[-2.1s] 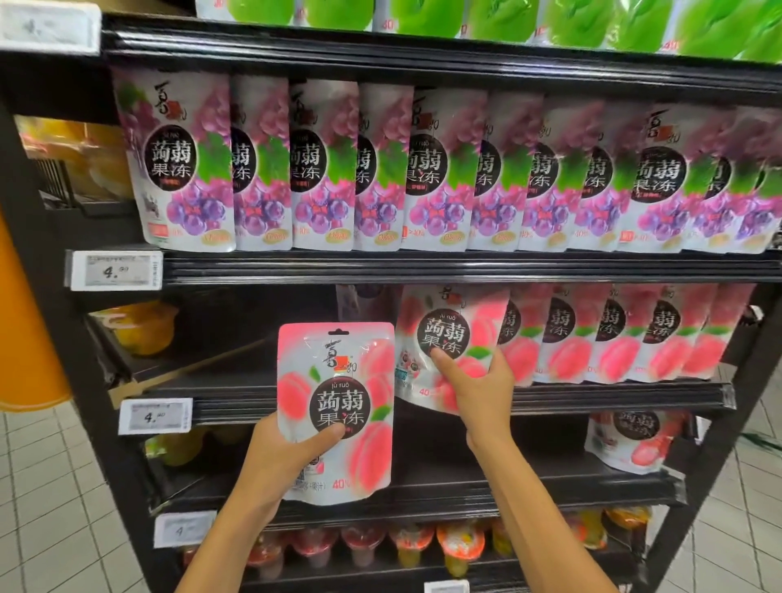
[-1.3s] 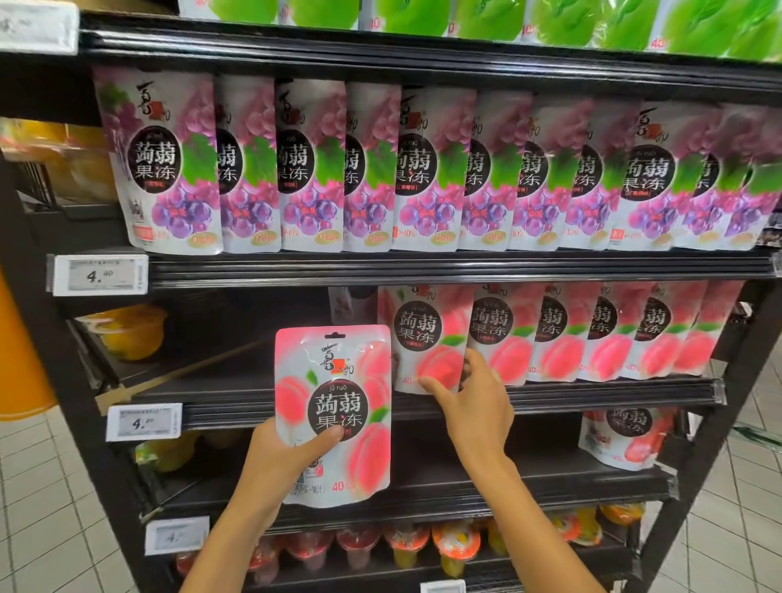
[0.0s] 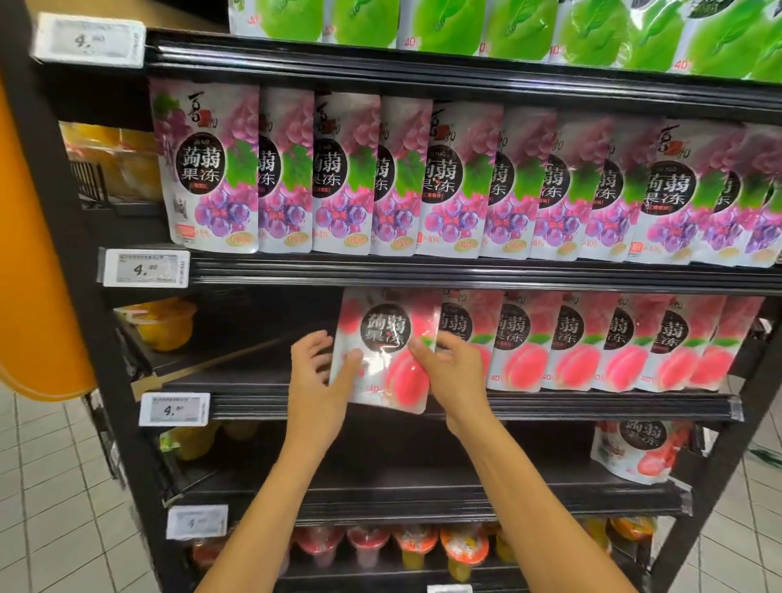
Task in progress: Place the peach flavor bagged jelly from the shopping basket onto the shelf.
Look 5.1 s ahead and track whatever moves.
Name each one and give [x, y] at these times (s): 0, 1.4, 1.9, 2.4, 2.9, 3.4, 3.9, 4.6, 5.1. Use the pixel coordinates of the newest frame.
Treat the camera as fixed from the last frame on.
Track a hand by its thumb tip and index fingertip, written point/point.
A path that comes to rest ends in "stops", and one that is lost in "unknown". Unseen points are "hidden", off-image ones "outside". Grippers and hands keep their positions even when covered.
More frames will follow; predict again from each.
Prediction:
pink peach jelly pouch: hidden outside outside outside outside outside outside outside [399, 491]
pink peach jelly pouch: hidden outside outside outside outside outside outside [289, 586] [275, 483]
left hand: [363, 353]/[331, 333] [363, 518]/[376, 513] outside outside outside outside outside outside/[286, 584] [264, 527]/[258, 491]
right hand: [410, 339]/[416, 360] [419, 511]/[427, 491] outside outside outside outside outside outside [394, 537]/[410, 500]

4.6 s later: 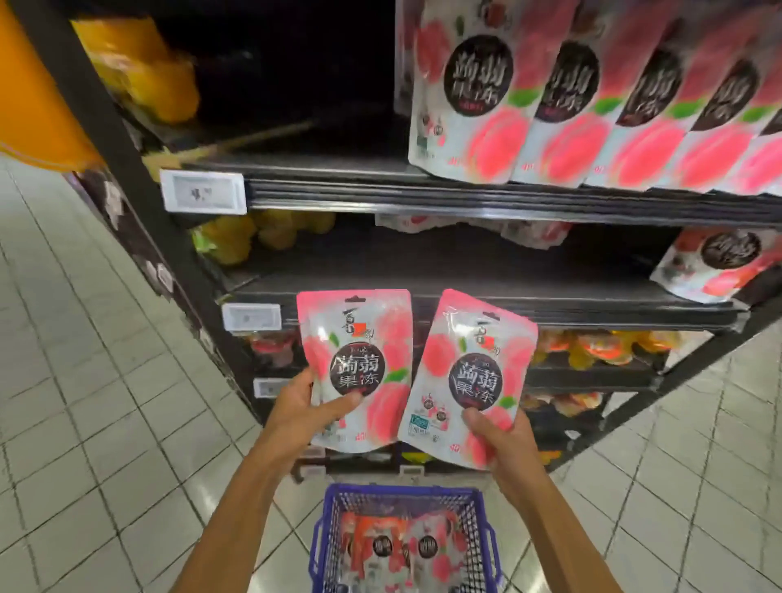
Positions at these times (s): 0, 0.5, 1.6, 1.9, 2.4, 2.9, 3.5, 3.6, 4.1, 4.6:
pink peach jelly pouch: [470, 379] [508, 274] [427, 110] [424, 108] [427, 111] [447, 81] stops
pink peach jelly pouch: [357, 369] [342, 273] [296, 164] [304, 160] [314, 165] [320, 153] [353, 97] [351, 99] [358, 101] [352, 103]
left hand: [363, 398]/[352, 368] [339, 313]/[323, 281] [285, 180]/[284, 171] [294, 178]/[292, 167] [305, 181]/[303, 172] [308, 170]/[305, 160] [337, 153]/[319, 99] [351, 169]/[338, 115] [366, 169]/[343, 105] [364, 177]/[342, 124]
right hand: [455, 423]/[461, 393] [486, 326]/[497, 296] [404, 101]/[434, 101] [389, 112]/[420, 109] [407, 154]/[450, 137] [414, 124]/[435, 112] [381, 101]/[379, 95] [378, 103]/[376, 103] [389, 138]/[398, 132] [403, 139]/[414, 133]

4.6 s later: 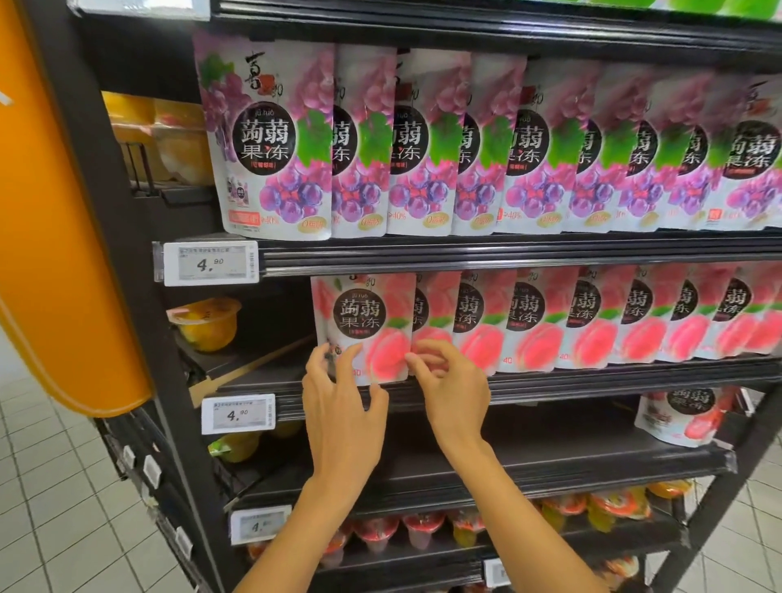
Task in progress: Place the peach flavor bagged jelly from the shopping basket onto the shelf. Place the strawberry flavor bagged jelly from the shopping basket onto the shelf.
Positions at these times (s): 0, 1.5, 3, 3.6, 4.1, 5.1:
pink peach jelly pouch: [364, 326] [386, 324] hidden hidden hidden hidden
left hand: [378, 384]/[358, 345] [398, 368]/[356, 324] outside outside outside outside
right hand: [408, 351]/[415, 344] [465, 332]/[460, 335] outside outside outside outside

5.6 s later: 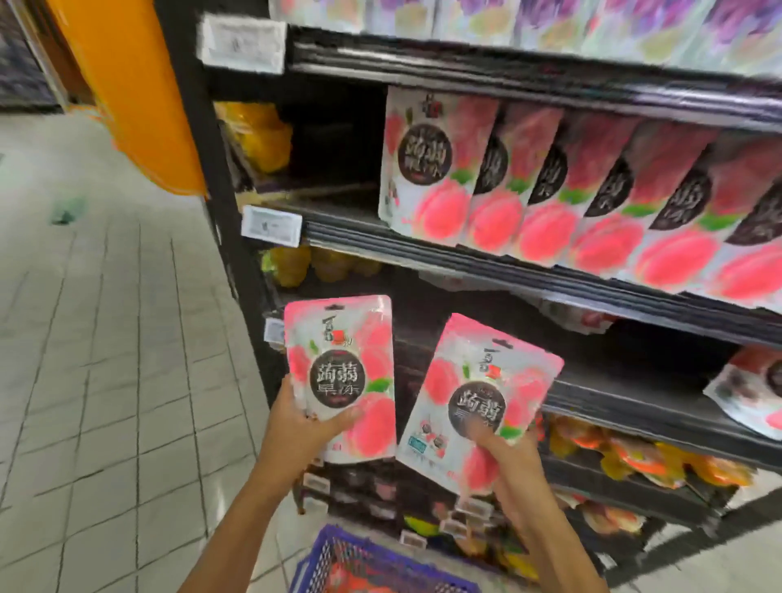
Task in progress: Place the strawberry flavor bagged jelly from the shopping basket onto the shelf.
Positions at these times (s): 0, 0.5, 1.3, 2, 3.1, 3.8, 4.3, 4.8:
pink peach jelly pouch: [480, 403] [390, 244] [367, 154] [356, 157] [330, 115] stops
pink peach jelly pouch: [341, 379] [270, 243] [274, 197] [279, 200] [310, 183] [324, 160] stops
left hand: [368, 414]/[328, 363] [272, 271]/[250, 206] [278, 223]/[260, 160] [279, 228]/[271, 183] [283, 186]/[283, 161] [318, 213]/[301, 159] [314, 211]/[305, 159] [328, 213]/[319, 150]
right hand: [460, 428]/[466, 404] [379, 268]/[404, 257] [359, 168]/[378, 175] [355, 205]/[385, 184] [335, 188]/[335, 189] [347, 173]/[359, 159] [362, 170]/[380, 157] [420, 190]/[422, 198]

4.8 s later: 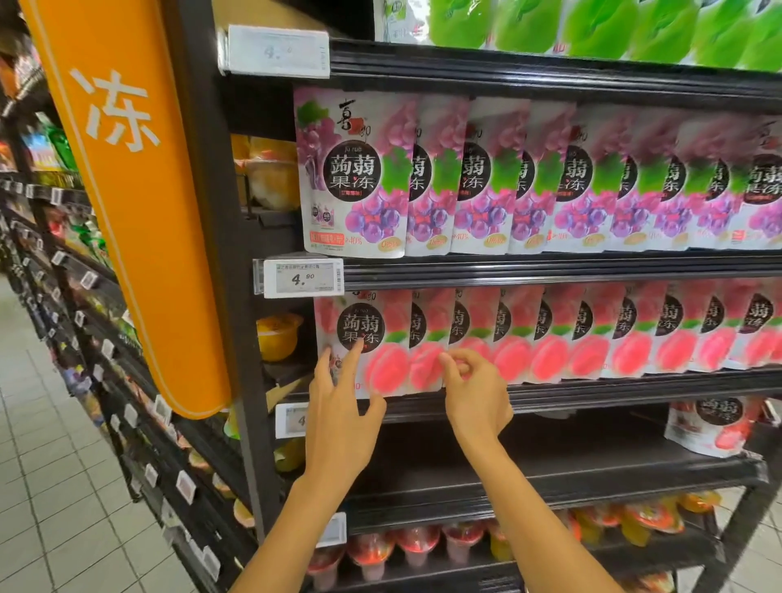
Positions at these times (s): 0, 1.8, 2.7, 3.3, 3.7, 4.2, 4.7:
red strawberry jelly pouch: hidden outside outside outside outside [724, 544] [770, 498]
red strawberry jelly pouch: hidden outside outside outside outside [576, 540] [640, 514]
left hand: [378, 389]/[359, 336] outside outside outside outside [593, 571]/[575, 545] [647, 530]/[628, 512]
right hand: [449, 348]/[448, 352] outside outside outside outside [717, 577]/outside [779, 525]/[772, 513]

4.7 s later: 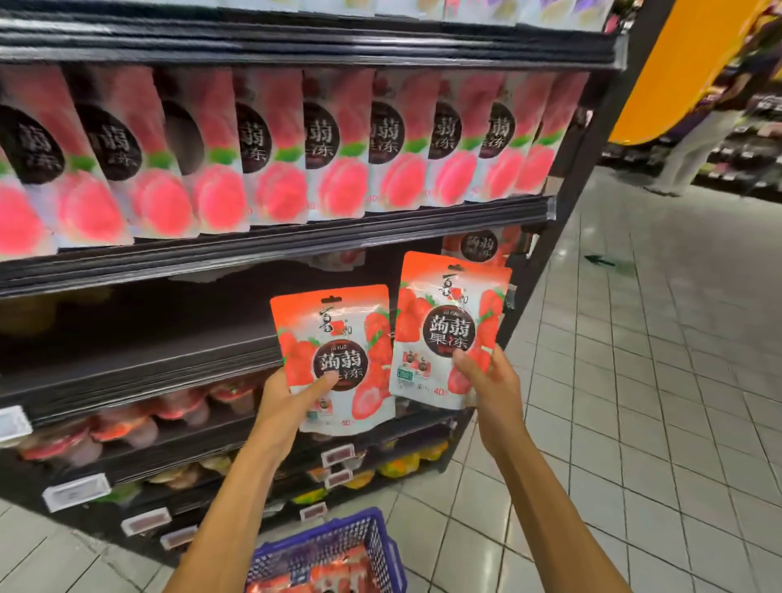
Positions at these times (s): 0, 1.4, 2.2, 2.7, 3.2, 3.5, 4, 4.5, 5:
red strawberry jelly pouch: [447, 330] [444, 269] [454, 263] [454, 263] [454, 263] [454, 263] [454, 263] hidden hidden
red strawberry jelly pouch: [337, 361] [377, 335] [405, 305] [410, 271] [412, 273] [410, 271] [410, 271] hidden hidden
left hand: [335, 375]/[331, 359] [379, 346]/[368, 337] [406, 314]/[386, 304] [425, 312]/[408, 282] [425, 310]/[408, 279] [422, 314]/[408, 285] [331, 434]/[333, 417] outside outside
right hand: [453, 352]/[458, 341] [445, 293]/[462, 272] [425, 320]/[421, 308] [424, 272]/[427, 280] [443, 296]/[441, 285] [443, 296]/[442, 287] [387, 412]/[387, 413] [361, 571]/[366, 568] outside/[367, 591]

